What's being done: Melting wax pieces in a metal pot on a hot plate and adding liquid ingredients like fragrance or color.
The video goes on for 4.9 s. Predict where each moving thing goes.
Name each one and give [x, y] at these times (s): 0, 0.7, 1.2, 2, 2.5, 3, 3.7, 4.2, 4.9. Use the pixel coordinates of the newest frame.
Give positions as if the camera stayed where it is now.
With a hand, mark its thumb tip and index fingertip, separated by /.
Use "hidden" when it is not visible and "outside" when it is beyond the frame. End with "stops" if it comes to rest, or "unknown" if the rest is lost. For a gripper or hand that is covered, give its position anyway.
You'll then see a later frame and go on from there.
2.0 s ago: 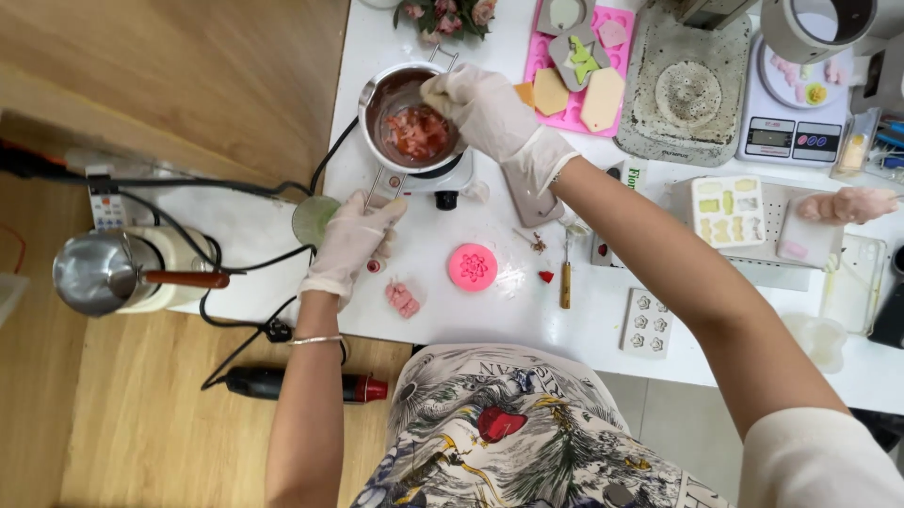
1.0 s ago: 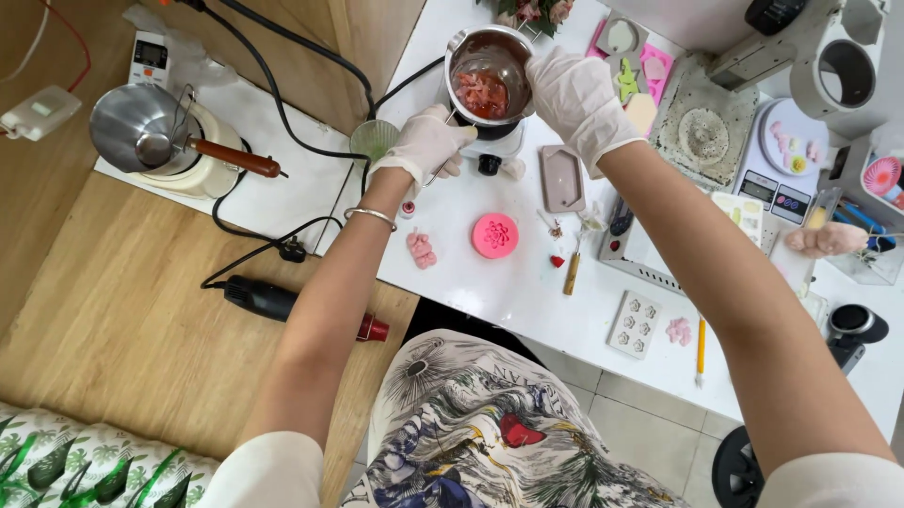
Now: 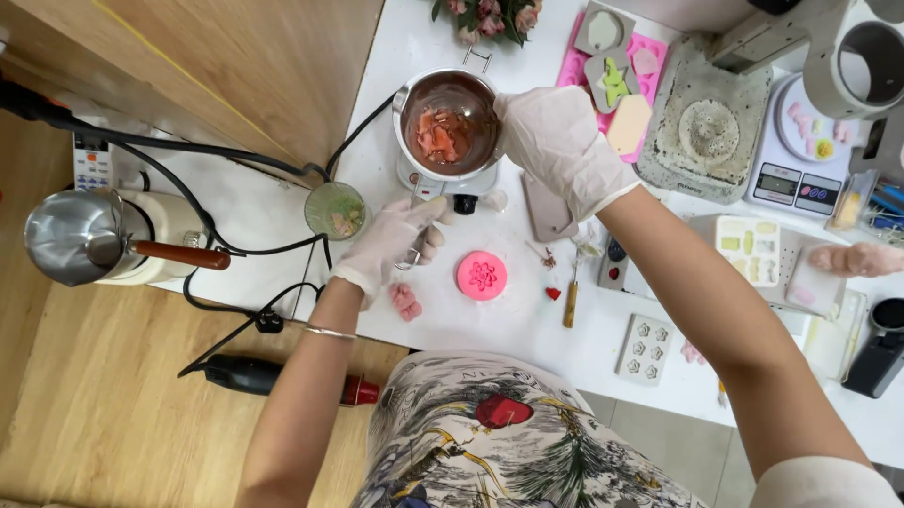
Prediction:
steel melting pot with wire handle: [449, 124] [456, 144] [451, 135] [460, 133] [462, 133] [455, 131] [461, 129] [459, 133] [467, 130]
gold stirring spoon: [477, 127] [486, 157] [488, 147] [477, 183] [461, 185] [438, 158] [483, 151] [487, 120] [480, 115]
left hand: [441, 200]/[447, 217] [436, 224]/[418, 240] [447, 220]/[434, 238] [451, 220]/[437, 239] [455, 219]/[440, 240] [450, 222]/[437, 235] [449, 209]/[439, 226] stops
right hand: [511, 125]/[509, 118] [530, 153]/[541, 157] [524, 161]/[529, 164] [512, 195]/[519, 195] [486, 204]/[490, 207] [453, 152]/[461, 178] [496, 148]/[502, 140] [498, 121]/[509, 121] [502, 86]/[509, 83]

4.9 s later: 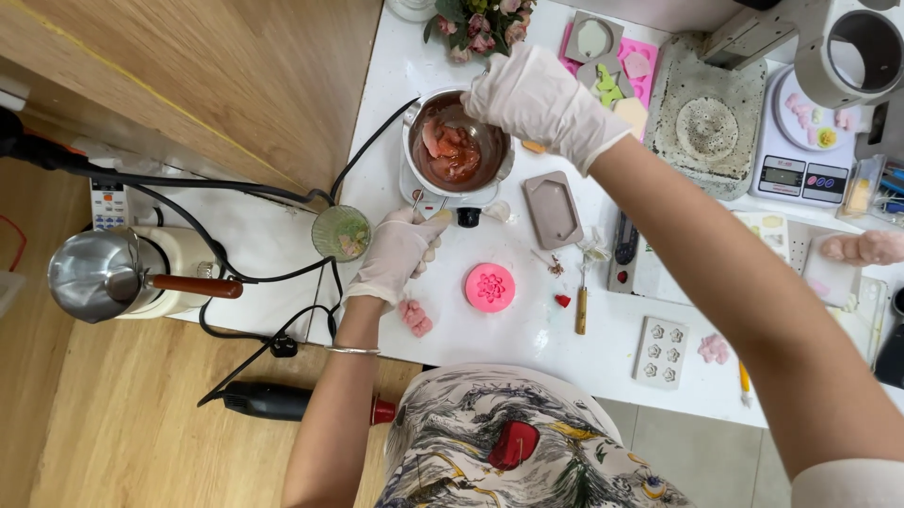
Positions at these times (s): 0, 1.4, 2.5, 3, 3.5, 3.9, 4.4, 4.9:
gold stirring spoon: [468, 127] [477, 140] [476, 180] stops
left hand: [446, 217]/[432, 234] [442, 219]/[429, 234] [439, 424]/[450, 396] [408, 435]/[428, 404] [411, 430]/[432, 399] [429, 435]/[433, 400] [426, 429]/[427, 394] [404, 316]/[362, 281]
right hand: [486, 99]/[493, 95] [507, 146]/[504, 138] [530, 203]/[526, 209] [480, 219]/[465, 216] [475, 220]/[464, 212] [471, 225]/[464, 218] [470, 225]/[460, 219] [496, 173]/[520, 153]

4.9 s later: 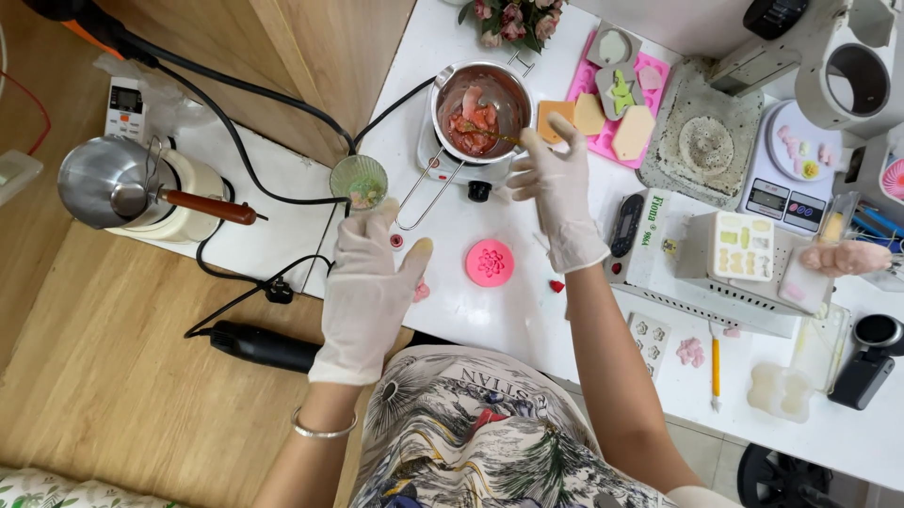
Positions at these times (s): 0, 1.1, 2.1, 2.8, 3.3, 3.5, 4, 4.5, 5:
gold stirring spoon: [506, 138] [478, 109] [491, 137] [495, 124] [494, 138] [496, 125] [491, 133] [489, 124] [483, 145]
left hand: [429, 250]/[393, 210] [463, 200]/[449, 199] [464, 202]/[452, 205] [465, 205]/[451, 208] [467, 204]/[452, 209] [465, 202]/[451, 207] [467, 201]/[453, 210] [467, 204]/[454, 210] [468, 194]/[465, 196]
right hand: [527, 135]/[549, 122] [498, 123]/[474, 127] [505, 140]/[489, 133] [529, 135]/[534, 96] [510, 139]/[503, 119] [536, 124]/[526, 113] [511, 154]/[497, 142] [491, 153]/[491, 132] [525, 133]/[512, 135]

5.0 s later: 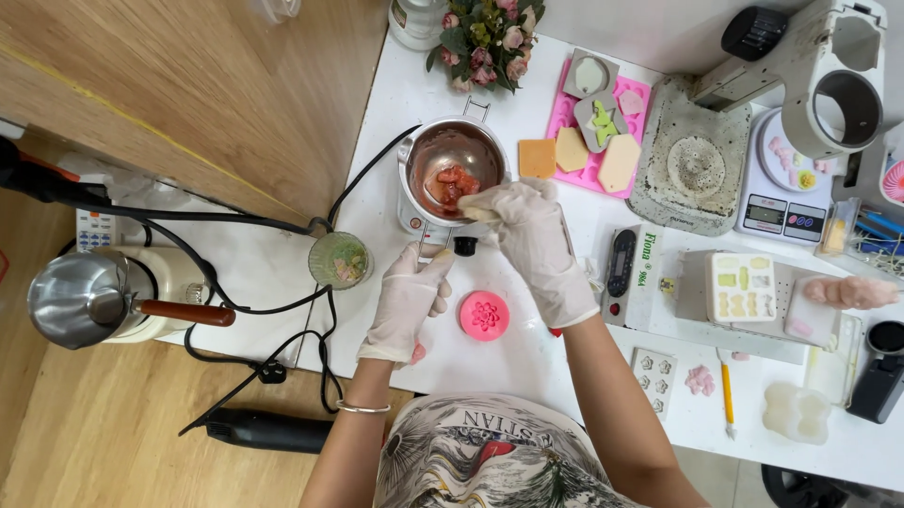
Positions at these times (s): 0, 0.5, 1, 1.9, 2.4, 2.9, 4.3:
gold stirring spoon: [458, 207] [461, 183] [464, 200] [466, 206] [478, 186] [492, 171] [468, 136]
left hand: [447, 258]/[446, 257] [450, 257]/[448, 265] [451, 258]/[447, 265] [454, 258]/[448, 264] [451, 259]/[446, 266] [455, 259]/[451, 266] [458, 243]/[448, 262]
right hand: [497, 194]/[484, 195] [486, 199]/[467, 189] [494, 218]/[474, 191] [477, 232]/[473, 203] [492, 220]/[485, 188] [522, 147]/[521, 157] [513, 111]/[510, 107]

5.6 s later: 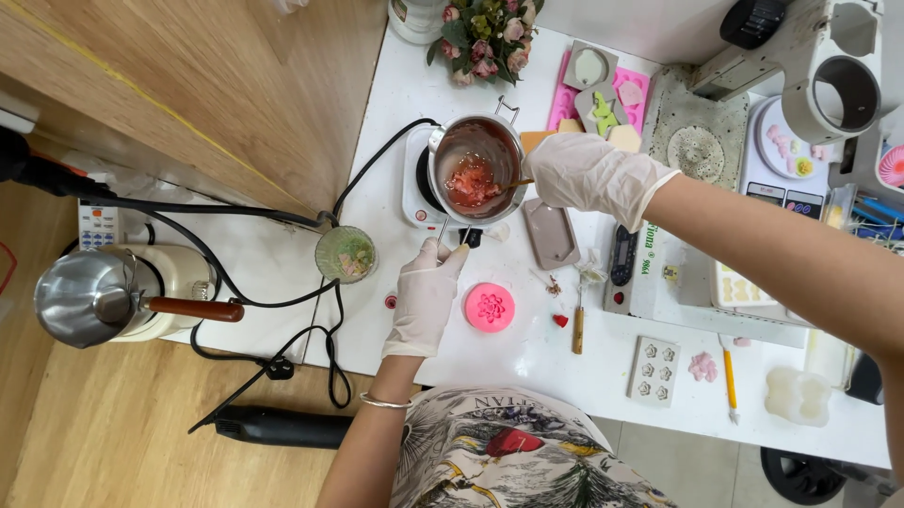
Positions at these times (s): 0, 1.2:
gold stirring spoon: [517, 183] [499, 157]
right hand: [553, 191]/[558, 181] [514, 165]/[515, 161]

